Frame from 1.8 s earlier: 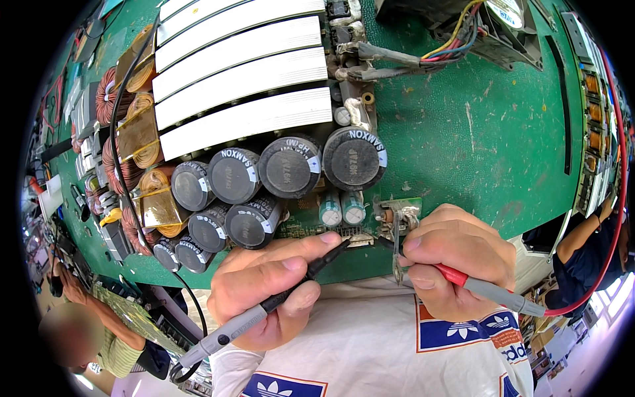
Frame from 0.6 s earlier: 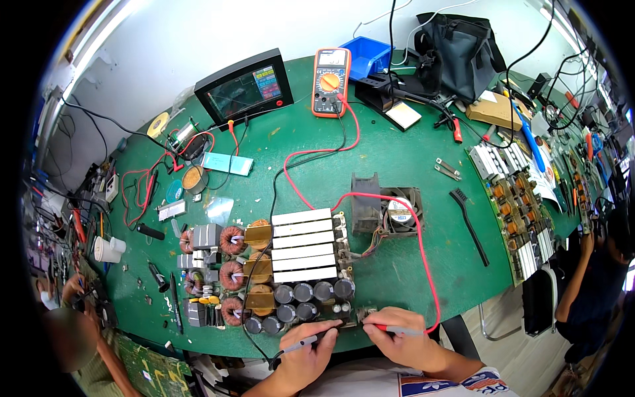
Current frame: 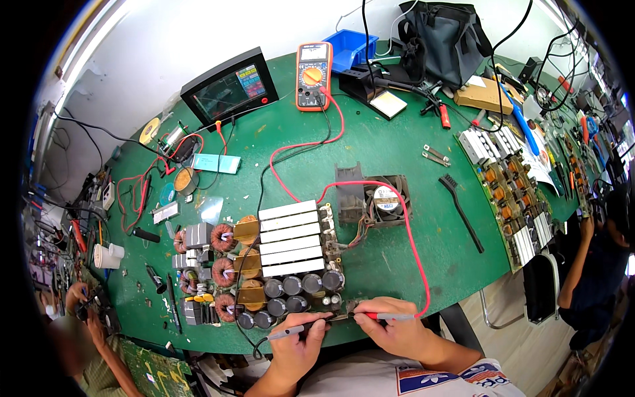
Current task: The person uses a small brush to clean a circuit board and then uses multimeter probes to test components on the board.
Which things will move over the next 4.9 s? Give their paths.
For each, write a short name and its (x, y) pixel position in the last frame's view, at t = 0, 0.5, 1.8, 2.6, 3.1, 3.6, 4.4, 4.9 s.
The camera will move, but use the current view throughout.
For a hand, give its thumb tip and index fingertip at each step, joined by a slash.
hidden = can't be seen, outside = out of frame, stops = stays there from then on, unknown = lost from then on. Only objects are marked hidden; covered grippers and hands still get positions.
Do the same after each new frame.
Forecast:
black and grey multimeter probe: (300, 329) (298, 337) (294, 335) (302, 341) (305, 323) (304, 321) (313, 321) (313, 328)
red and grey multimeter probe: (382, 316) (397, 322) (395, 324) (384, 328) (382, 311) (417, 311) (312, 78) (313, 78)
left hand: (323, 319)/(318, 315) (324, 328)/(312, 319) (318, 329)/(303, 320) (323, 328)/(314, 323) (325, 317)/(321, 314) (327, 314)/(321, 311) (334, 316)/(327, 312) (334, 321)/(330, 314)
right hand: (357, 317)/(360, 311) (363, 323)/(366, 315) (361, 331)/(361, 315) (357, 327)/(358, 318) (358, 315)/(360, 308) (394, 319)/(393, 314) (314, 84)/(320, 74) (314, 82)/(318, 76)

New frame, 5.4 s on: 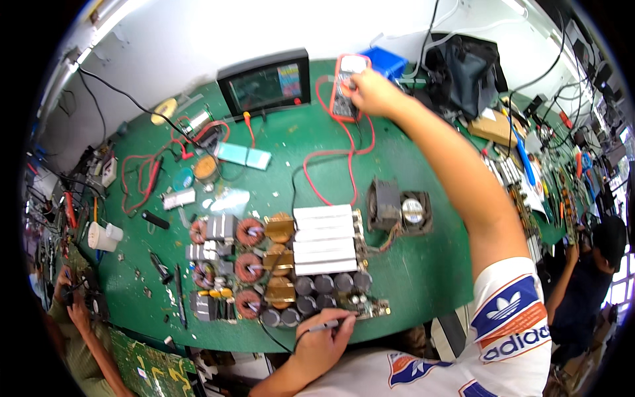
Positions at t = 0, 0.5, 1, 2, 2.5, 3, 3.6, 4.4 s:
black and grey multimeter probe: (329, 325) (324, 325) (321, 333) (319, 342) (316, 346) (325, 334) (314, 323) (324, 322)
red and grey multimeter probe: (349, 84) (524, 284) (430, 303) (412, 318) (412, 320) (402, 315) (392, 309) (440, 242)
left hand: (355, 318)/(350, 315) (349, 317)/(344, 312) (345, 323)/(333, 316) (349, 333)/(334, 321) (347, 334)/(335, 323) (346, 322)/(340, 321) (333, 316)/(329, 315) (346, 318)/(339, 314)
right hand: (353, 89)/(357, 84) (544, 279)/(522, 270) (413, 314)/(410, 303) (383, 328)/(386, 310) (383, 328)/(385, 313) (379, 321)/(383, 310) (376, 316)/(377, 307) (448, 233)/(443, 225)

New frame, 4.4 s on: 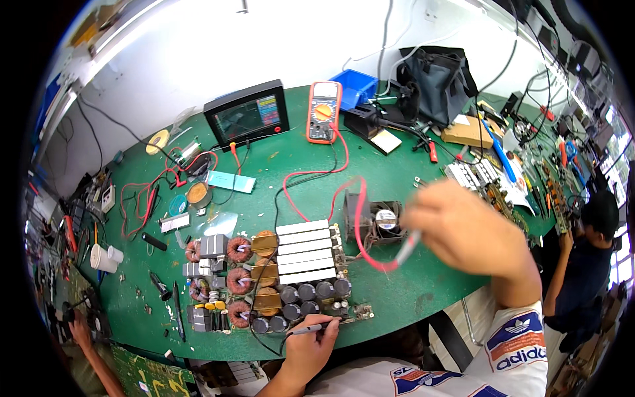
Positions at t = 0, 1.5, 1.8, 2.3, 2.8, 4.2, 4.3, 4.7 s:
black and grey multimeter probe: (316, 328) (321, 333) (317, 334) (310, 341) (311, 345) (314, 333) (312, 331) (301, 332)
red and grey multimeter probe: (412, 241) hidden (479, 270) (406, 306) (402, 319) (388, 317) (385, 317) (377, 323)
left hand: (336, 323)/(329, 320) (342, 326)/(336, 320) (340, 325)/(333, 319) (336, 333)/(322, 324) (339, 338)/(324, 325) (336, 327)/(329, 321) (333, 325)/(327, 321) (323, 324)/(317, 323)
right hand: (419, 232)/(413, 225) (328, 108)/(338, 122) (493, 237)/(468, 288) (384, 319)/(382, 310) (373, 331)/(373, 316) (366, 324)/(366, 316) (365, 324)/(364, 316) (360, 327)/(363, 321)

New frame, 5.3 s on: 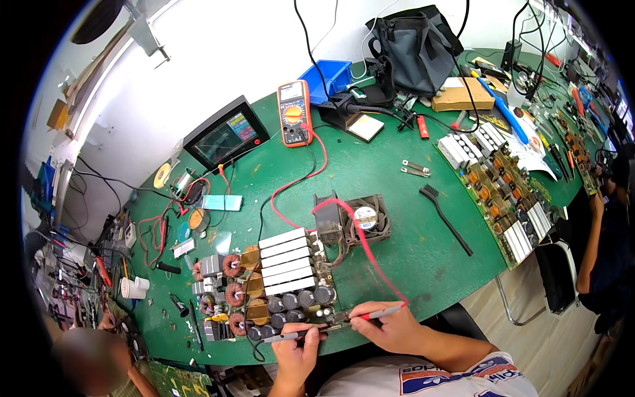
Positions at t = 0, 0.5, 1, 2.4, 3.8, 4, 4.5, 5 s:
black and grey multimeter probe: (294, 335) (297, 331) (297, 340) (295, 350) (313, 331) (316, 331) (319, 338) (319, 337)
red and grey multimeter probe: (374, 315) (374, 311) (374, 320) (383, 327) (302, 142) (300, 115) stops
left hand: (312, 328)/(309, 329) (317, 329)/(313, 329) (315, 332)/(310, 330) (323, 340)/(309, 332) (332, 327)/(326, 325) (337, 327)/(330, 325) (336, 333)/(333, 327) (334, 332)/(332, 327)
right hand: (351, 325)/(352, 318) (355, 325)/(355, 317) (353, 328)/(353, 318) (358, 335)/(354, 323) (306, 131)/(308, 121) (307, 118)/(312, 108) (307, 114)/(309, 116) (304, 118)/(305, 119)

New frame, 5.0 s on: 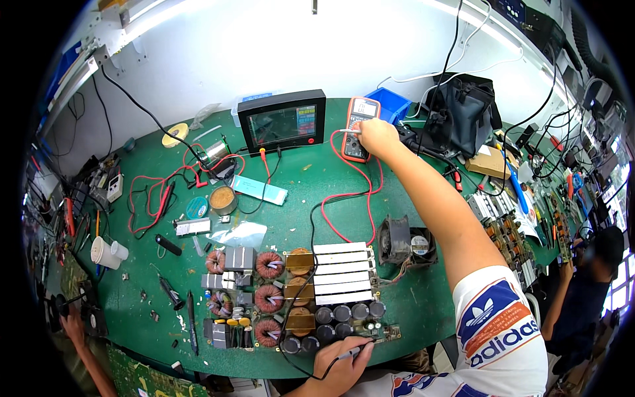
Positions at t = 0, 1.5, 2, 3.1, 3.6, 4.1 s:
black and grey multimeter probe: (354, 350) (341, 362) (340, 366) (336, 353) stops
red and grey multimeter probe: (355, 131) (425, 340) (423, 340) (406, 336) (412, 332) (420, 329)
left hand: (372, 346)/(369, 341) (364, 353)/(350, 346) (364, 356)/(353, 346) (358, 345)/(350, 342) (351, 344)/(345, 342) (357, 343)/(351, 342)
right hand: (360, 135)/(358, 136) (398, 348)/(403, 336) (396, 348)/(400, 337) (388, 342)/(392, 333) (394, 338)/(394, 333) (401, 337)/(400, 334)

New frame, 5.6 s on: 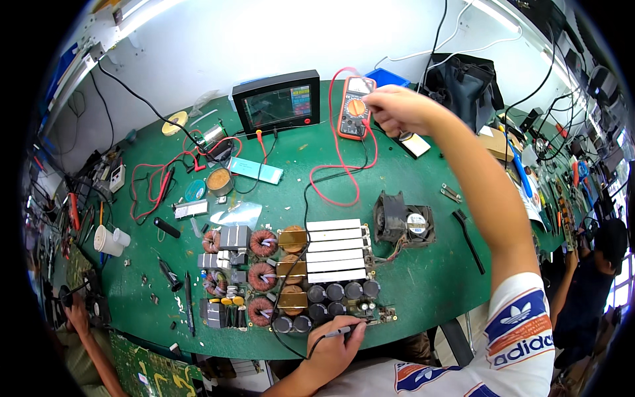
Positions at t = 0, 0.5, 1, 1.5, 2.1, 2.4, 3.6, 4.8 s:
black and grey multimeter probe: (343, 331) (339, 328) (334, 330) (334, 330) (333, 335) stops
red and grey multimeter probe: (365, 83) (476, 285) (430, 305) (427, 305) (433, 312) (427, 316) (415, 321) (411, 319)
left hand: (366, 326)/(361, 321) (359, 323)/(354, 320) (352, 325)/(346, 324) (352, 324)/(347, 323) (353, 326)/(349, 321) (353, 328)/(345, 324) (357, 331)/(347, 324) (356, 328)/(352, 323)
right hand: (371, 101)/(384, 112) (483, 274)/(461, 302) (412, 313)/(410, 307) (408, 311)/(407, 308) (412, 319)/(411, 313) (403, 323)/(405, 313) (391, 327)/(396, 314) (390, 326)/(394, 314)

